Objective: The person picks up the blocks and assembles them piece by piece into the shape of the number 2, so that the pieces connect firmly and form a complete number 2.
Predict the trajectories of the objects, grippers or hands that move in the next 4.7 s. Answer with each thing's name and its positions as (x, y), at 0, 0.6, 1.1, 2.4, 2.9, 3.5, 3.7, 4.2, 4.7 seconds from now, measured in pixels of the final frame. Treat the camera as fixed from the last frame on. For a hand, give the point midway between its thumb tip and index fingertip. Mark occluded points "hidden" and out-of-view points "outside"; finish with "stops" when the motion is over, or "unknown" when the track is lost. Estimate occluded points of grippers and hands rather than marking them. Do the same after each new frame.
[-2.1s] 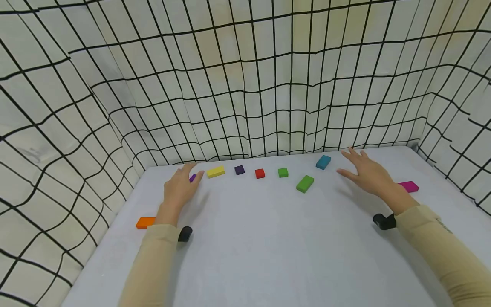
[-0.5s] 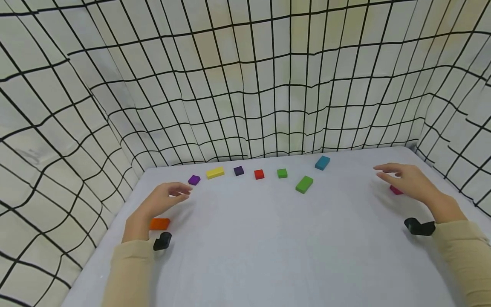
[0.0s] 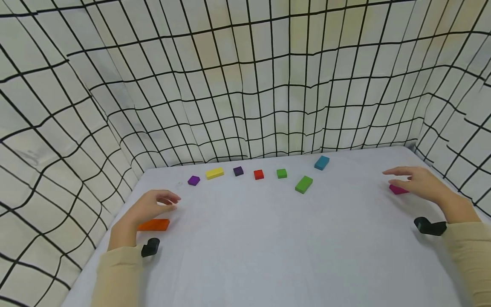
long orange block: (153, 225) (153, 225) (155, 224) (163, 221) (168, 217) (173, 216) (176, 216) (182, 215) (189, 213)
magenta block: (401, 188) (401, 188) (402, 187) (400, 187) (397, 187) (392, 189) (390, 189) (384, 190) (374, 192)
left hand: (170, 203) (158, 213) (157, 223) (162, 221) (167, 218) (172, 216) (175, 216) (181, 215) (188, 212)
right hand: (375, 177) (380, 186) (383, 188) (384, 187) (381, 186) (374, 188) (372, 188) (365, 190) (355, 192)

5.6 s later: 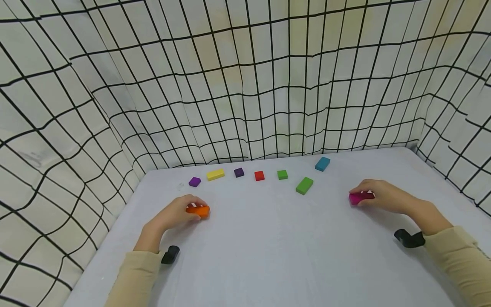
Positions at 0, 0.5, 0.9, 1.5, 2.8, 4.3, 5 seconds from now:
long orange block: (196, 211) (201, 210) (206, 211) (216, 215) (241, 224) (264, 230) (274, 231)
magenta block: (362, 198) (353, 201) (349, 202) (340, 207) (321, 219) (311, 224) (308, 226)
left hand: (195, 212) (199, 209) (205, 210) (215, 215) (239, 224) (262, 231) (272, 232)
right hand: (342, 199) (334, 204) (330, 205) (321, 211) (305, 221) (293, 226) (291, 228)

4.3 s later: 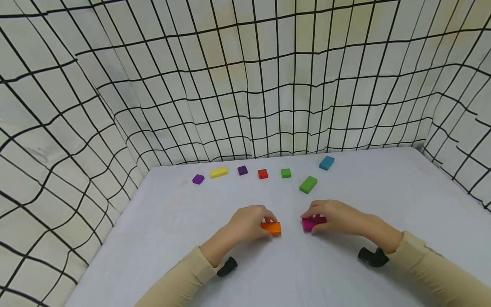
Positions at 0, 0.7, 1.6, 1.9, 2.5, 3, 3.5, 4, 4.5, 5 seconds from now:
long orange block: (268, 229) (278, 230) (274, 231) (273, 231) (275, 231) stops
left hand: (265, 229) (275, 231) (263, 234) (252, 234) (255, 232) (256, 231) (256, 232) (257, 231) (257, 209) (266, 190)
right hand: (296, 225) (295, 226) (300, 227) (308, 225) (304, 228) (302, 228) (304, 228) (303, 229) (299, 227) (299, 225)

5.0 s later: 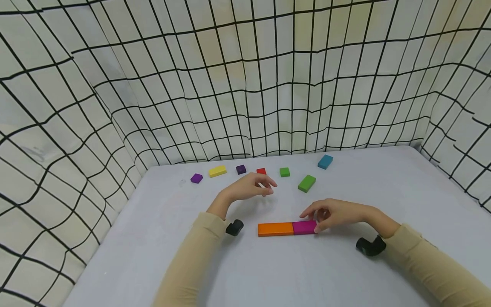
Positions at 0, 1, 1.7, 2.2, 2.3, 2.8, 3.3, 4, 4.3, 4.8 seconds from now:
long green block: (307, 183) (307, 183) (307, 183) (307, 183) (307, 183) (302, 183) (295, 182) (290, 184) (286, 186) (281, 187)
left hand: (264, 189) (287, 179) (297, 180) (298, 183) (298, 184) (293, 183) (287, 183) (281, 184) (278, 185) (273, 187)

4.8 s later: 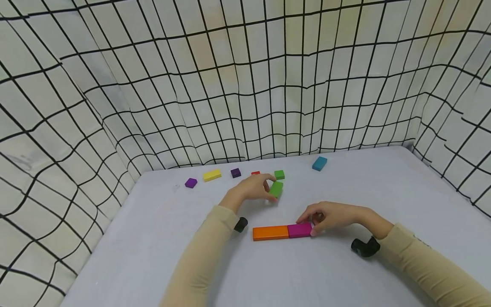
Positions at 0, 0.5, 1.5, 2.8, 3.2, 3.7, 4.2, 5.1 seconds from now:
long green block: (275, 190) (273, 195) (267, 205) (263, 212) stops
left hand: (268, 190) (265, 195) (259, 205) (255, 212) stops

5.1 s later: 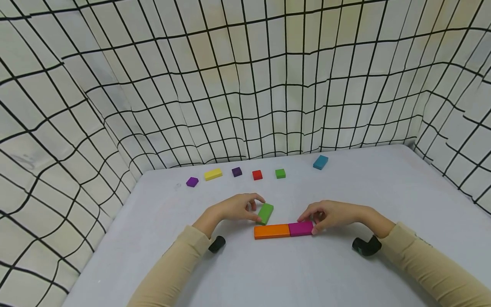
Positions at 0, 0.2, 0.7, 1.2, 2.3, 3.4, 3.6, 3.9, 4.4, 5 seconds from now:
left hand: (254, 211) (254, 211) (254, 211) (254, 212) (247, 207) (249, 221) stops
right hand: (295, 227) (295, 227) (295, 227) (296, 227) (296, 227) (305, 187) (307, 178) (307, 167) (310, 162) (312, 161)

